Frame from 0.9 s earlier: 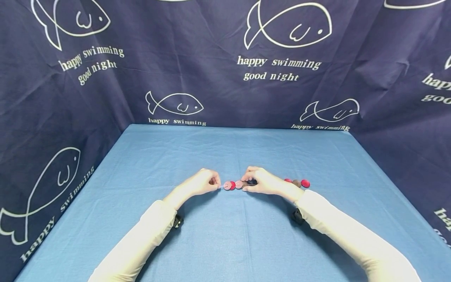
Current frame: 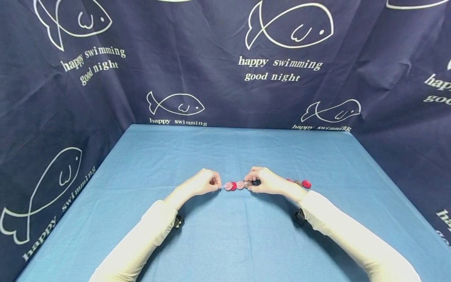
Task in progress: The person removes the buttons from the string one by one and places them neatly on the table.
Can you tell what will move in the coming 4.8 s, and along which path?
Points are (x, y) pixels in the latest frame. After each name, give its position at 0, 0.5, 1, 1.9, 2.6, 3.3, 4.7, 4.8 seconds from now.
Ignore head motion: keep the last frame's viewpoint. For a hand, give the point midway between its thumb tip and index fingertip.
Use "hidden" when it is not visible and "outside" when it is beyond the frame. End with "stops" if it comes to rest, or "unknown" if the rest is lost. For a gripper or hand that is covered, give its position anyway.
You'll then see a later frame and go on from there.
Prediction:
brown button: (247, 184) (250, 184) (252, 183) (258, 184) (262, 184) (266, 183) (271, 183) (272, 183)
thin white string: (223, 187) (245, 184) stops
right hand: (251, 187) (254, 187) (257, 186) (261, 185) (266, 184) (269, 184) (275, 185) (275, 185)

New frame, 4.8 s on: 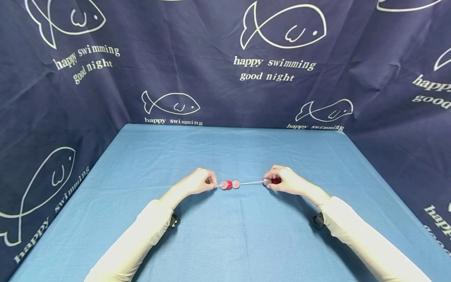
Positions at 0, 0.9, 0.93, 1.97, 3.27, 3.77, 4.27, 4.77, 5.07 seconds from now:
brown button: (267, 182) (270, 182) (270, 182) (275, 182) (283, 181) (286, 180) (290, 180) (292, 180) (295, 181)
right hand: (270, 183) (274, 183) (274, 183) (280, 182) (289, 182) (292, 182) (296, 181) (298, 181) (300, 181)

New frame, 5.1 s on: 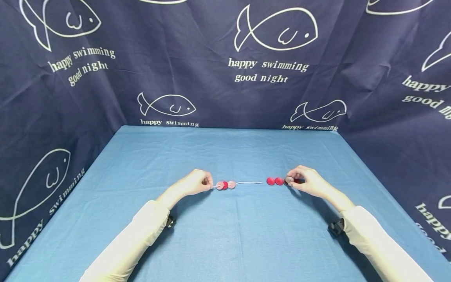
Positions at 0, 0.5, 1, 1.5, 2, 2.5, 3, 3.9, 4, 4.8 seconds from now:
brown button: (290, 180) (293, 180) (296, 180) (300, 181) stops
right hand: (294, 181) (297, 180) (300, 181) (305, 182) (309, 182) stops

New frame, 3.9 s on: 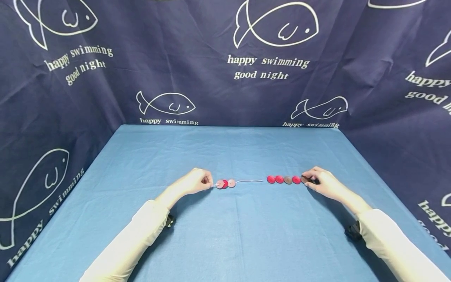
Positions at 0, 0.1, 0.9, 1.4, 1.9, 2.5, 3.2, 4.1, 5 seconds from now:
thin white string: (239, 181) (239, 181) (238, 181) (238, 182) (238, 181) (239, 181) (239, 181) (238, 181) (214, 184)
right hand: (309, 180) (309, 180) (311, 177) (307, 174) (296, 173) (281, 172) (265, 171) (248, 176) (237, 177)

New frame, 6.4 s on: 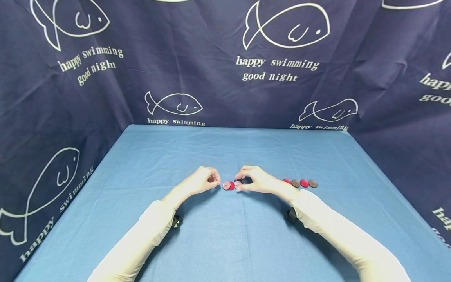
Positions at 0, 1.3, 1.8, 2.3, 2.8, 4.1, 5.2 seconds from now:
pink button: (237, 185) (238, 185) (238, 186) (239, 185) (239, 185) (246, 183) (252, 183)
thin white string: (221, 185) (221, 185) (221, 185) (221, 184) (221, 184) (238, 184) (241, 183)
right hand: (240, 185) (240, 188) (240, 188) (242, 187) (243, 187) (248, 186) (255, 185)

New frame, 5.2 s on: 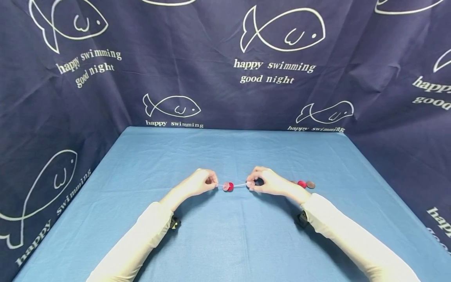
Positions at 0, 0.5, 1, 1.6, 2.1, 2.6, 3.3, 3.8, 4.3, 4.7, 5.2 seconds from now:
pink button: (250, 184) (253, 184) (256, 184) (260, 184) (262, 184) (265, 183) (268, 183) (270, 183) (272, 183) (273, 182) (276, 183)
right hand: (253, 187) (255, 186) (259, 185) (262, 185) (265, 184) (268, 184) (271, 183) (273, 183) (275, 183) (277, 182) (280, 182)

